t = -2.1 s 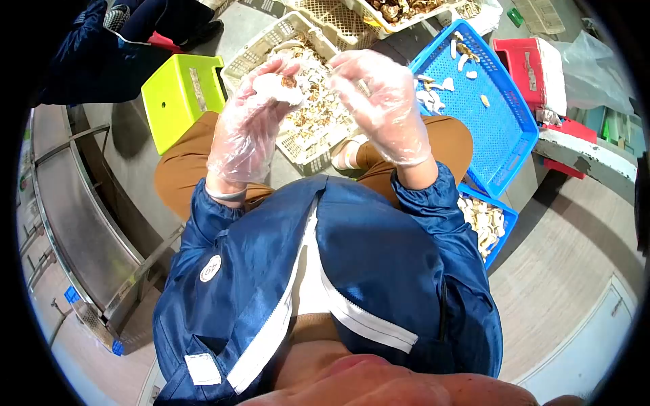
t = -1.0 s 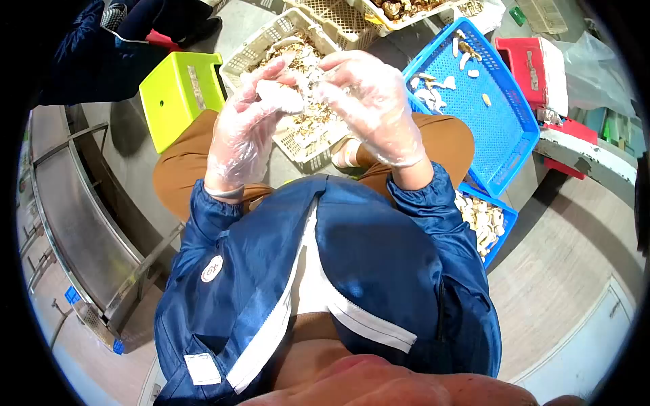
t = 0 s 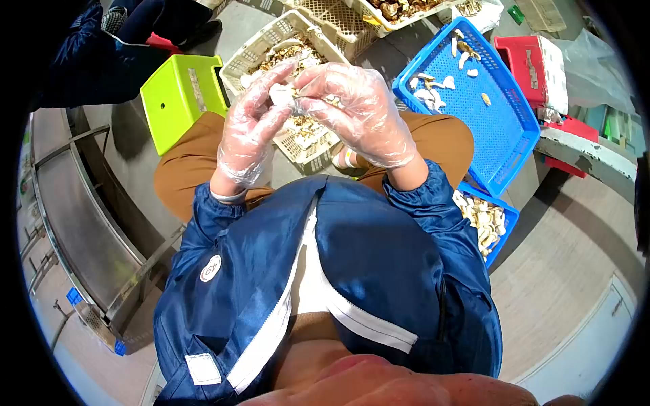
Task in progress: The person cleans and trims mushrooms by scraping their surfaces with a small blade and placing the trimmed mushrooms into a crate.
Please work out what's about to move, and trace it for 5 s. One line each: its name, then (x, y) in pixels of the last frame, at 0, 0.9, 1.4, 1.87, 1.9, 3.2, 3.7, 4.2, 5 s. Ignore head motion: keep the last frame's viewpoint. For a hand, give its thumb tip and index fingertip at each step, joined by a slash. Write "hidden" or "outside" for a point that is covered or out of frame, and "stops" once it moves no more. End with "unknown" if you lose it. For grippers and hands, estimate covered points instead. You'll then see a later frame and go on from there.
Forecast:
small white mushroom piece: (282, 95) (287, 92) (419, 76) hidden hidden hidden hidden hidden hidden
large brown mushroom: hidden hidden hidden hidden hidden hidden hidden outside (349, 46)
small metal blade: (296, 92) hidden hidden (391, 39) (391, 39) hidden hidden hidden (352, 7)
left hand: (289, 108)/(290, 69) (281, 89)/(293, 68) (419, 87)/(422, 80) (392, 37)/(395, 34) (386, 37)/(389, 35) (299, 87)/(302, 72) (299, 86)/(303, 72) (299, 90)/(304, 75) (297, 38)/(326, 40)
right hand: (305, 104)/(309, 97) (308, 106)/(311, 102) (309, 109)/(303, 97) (369, 58)/(366, 55) (368, 56)/(365, 55) outside outside outside (362, 10)/(366, 8)

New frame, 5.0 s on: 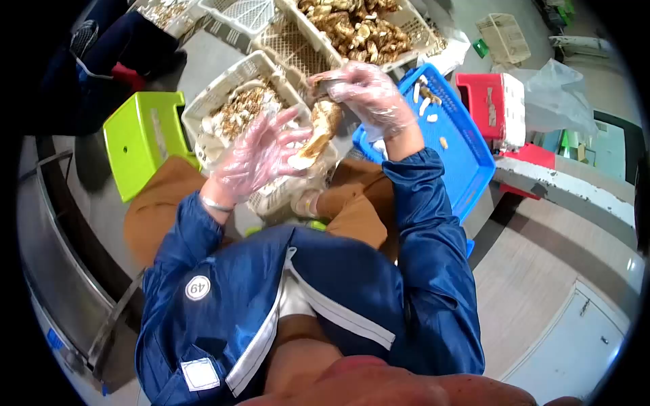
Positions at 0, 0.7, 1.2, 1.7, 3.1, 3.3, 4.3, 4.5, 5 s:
large brown mushroom: (320, 129) (235, 222) (258, 228) (259, 230) (219, 204) (205, 206) (233, 204) (246, 205) (242, 204)
small metal blade: (327, 83) (272, 240) (268, 216) (272, 210) (258, 201) (258, 211) (253, 203) (254, 201) (258, 197)
left hand: (269, 120)/(296, 114) (255, 239)/(231, 192) (252, 231)/(258, 197) (245, 246)/(259, 200) (235, 213)/(237, 184) (211, 209)/(233, 189) (255, 207)/(238, 182) (260, 208)/(243, 181) (258, 213)/(248, 184)
right hand: (337, 88)/(341, 84) (278, 246)/(283, 242) (279, 225)/(283, 218) (282, 219)/(284, 215) (267, 208)/(270, 203) (274, 206)/(273, 202) (259, 213)/(264, 208) (262, 207)/(263, 200) (266, 204)/(263, 196)

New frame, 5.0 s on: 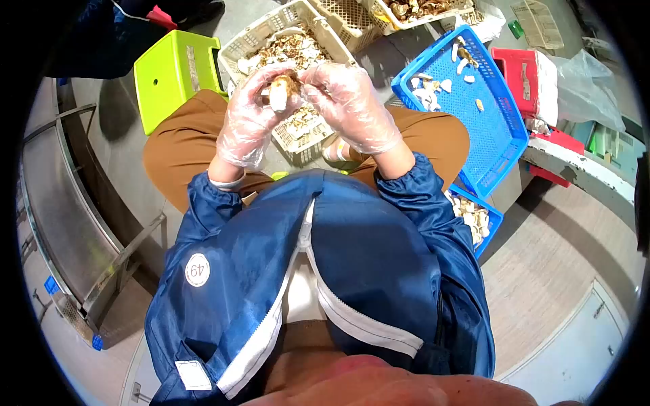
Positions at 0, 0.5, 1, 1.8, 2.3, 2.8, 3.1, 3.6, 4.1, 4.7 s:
large brown mushroom: (281, 89) (245, 76) (246, 79) (262, 70) (275, 74) (266, 79) (269, 71) (280, 75) (274, 73) (267, 79)
small metal blade: (301, 82) (294, 83) (287, 83) (299, 72) (299, 75) (328, 68) (303, 71) (299, 73) (299, 70) (313, 69)
left hand: (298, 99)/(292, 71) (240, 78)/(264, 58) (266, 87)/(268, 65) (281, 86)/(274, 57) (297, 97)/(280, 63) (269, 84)/(280, 60) (278, 84)/(278, 65) (293, 100)/(287, 71) (289, 95)/(286, 61) (262, 84)/(277, 56)
right hand: (308, 90)/(307, 82) (328, 77)/(336, 76) (299, 91)/(303, 89) (308, 80)/(312, 76) (305, 83)/(309, 77) (325, 76)/(332, 73) (308, 80)/(316, 76) (307, 80)/(309, 76) (308, 81)/(311, 83) (317, 79)/(326, 74)

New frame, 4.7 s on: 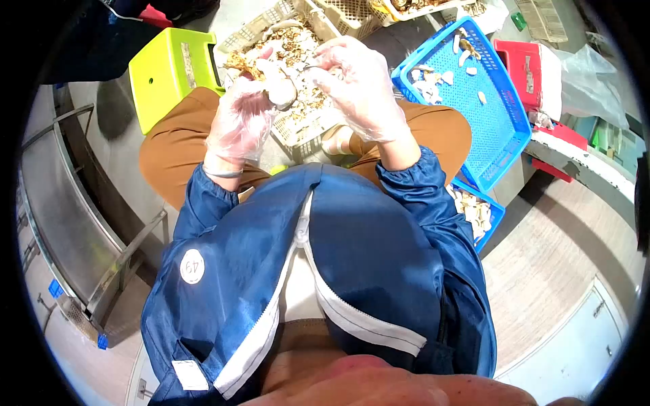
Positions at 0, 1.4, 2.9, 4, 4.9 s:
large brown mushroom: (262, 77) (265, 78) (284, 95) (286, 105) (259, 91)
small metal blade: (309, 66) (304, 69) (328, 84) (315, 84) (317, 72)
left hand: (256, 83)/(272, 53) (253, 85)/(280, 54) (288, 91)/(290, 64) (298, 95)/(296, 67) (253, 81)/(271, 64)
right hand: (313, 77)/(323, 71) (314, 78)/(319, 72) (331, 92)/(335, 86) (324, 93)/(326, 84) (324, 80)/(334, 76)

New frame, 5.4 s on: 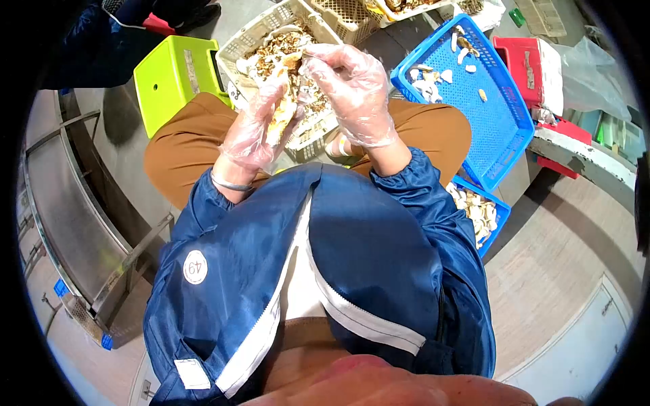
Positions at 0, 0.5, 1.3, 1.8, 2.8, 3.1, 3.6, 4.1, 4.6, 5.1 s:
large brown mushroom: (284, 96) (280, 95) (284, 84) (295, 95) (288, 103) (289, 103) (293, 106) (285, 86) (287, 82) (287, 93)
small metal blade: (306, 57) (333, 60) (296, 71) (304, 64) (302, 70) (301, 80) (306, 70) (297, 81) (293, 79) (331, 54)
left hand: (271, 82)/(290, 76) (262, 79)/(297, 72) (285, 88)/(281, 54) (288, 88)/(293, 63) (294, 95)/(305, 83) (304, 98)/(302, 70) (292, 90)/(307, 77) (283, 90)/(280, 51) (293, 90)/(280, 51) (280, 96)/(285, 57)
right hand: (313, 67)/(312, 64) (336, 59)/(336, 59) (303, 82)/(309, 81) (311, 73)/(314, 73) (308, 77)/(313, 70) (307, 83)/(310, 76) (314, 76)/(313, 72) (307, 85)/(313, 79) (304, 88)/(302, 80) (330, 59)/(330, 61)

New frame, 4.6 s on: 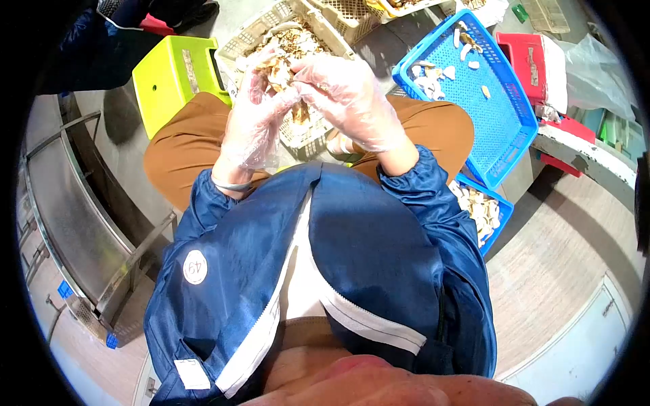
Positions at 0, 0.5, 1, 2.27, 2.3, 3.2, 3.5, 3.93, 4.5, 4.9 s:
small metal blade: (291, 80) (330, 54) (296, 74) (337, 46) (329, 57) (298, 80) (317, 71) (304, 80) (307, 80) (308, 76)
left hand: (292, 91)/(278, 51) (278, 97)/(283, 57) (291, 101)/(282, 54) (271, 91)/(285, 58) (269, 90)/(282, 59) (275, 91)/(278, 59) (272, 92)/(282, 60) (284, 90)/(284, 60) (286, 91)/(288, 59) (255, 83)/(284, 60)
right hand: (302, 89)/(300, 81) (329, 58)/(329, 61) (305, 83)/(306, 77) (339, 54)/(339, 49) (336, 58)/(338, 53) (311, 88)/(313, 84) (329, 72)/(330, 67) (315, 85)/(316, 78) (315, 89)/(316, 79) (331, 73)/(337, 66)

